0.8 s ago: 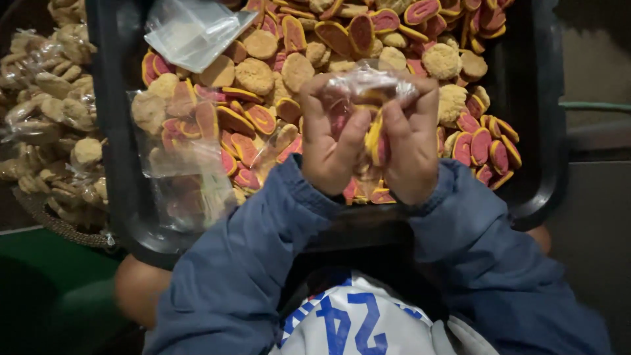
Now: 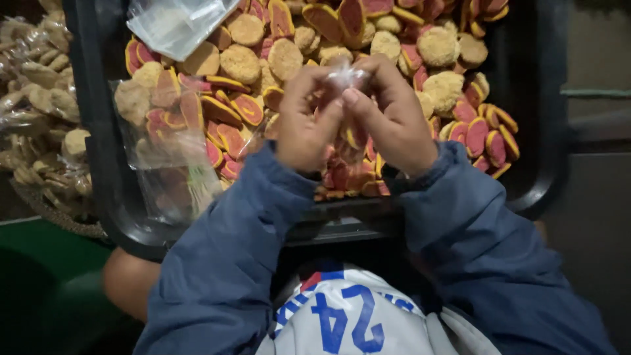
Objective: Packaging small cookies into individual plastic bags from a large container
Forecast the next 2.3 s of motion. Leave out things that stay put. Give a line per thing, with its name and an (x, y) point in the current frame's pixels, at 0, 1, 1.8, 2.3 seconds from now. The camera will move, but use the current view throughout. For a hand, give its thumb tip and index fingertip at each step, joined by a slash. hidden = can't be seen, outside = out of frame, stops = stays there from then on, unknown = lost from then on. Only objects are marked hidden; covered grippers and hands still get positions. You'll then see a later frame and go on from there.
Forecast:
small clear plastic bag of cookies: (347, 110) (340, 121) (342, 129) (343, 126)
left hand: (339, 94)/(335, 84) (344, 115)/(345, 95) (349, 104)/(344, 93) (334, 97)/(327, 93)
right hand: (351, 92)/(354, 82) (341, 115)/(341, 110) (344, 92)/(345, 92) (340, 100)/(345, 99)

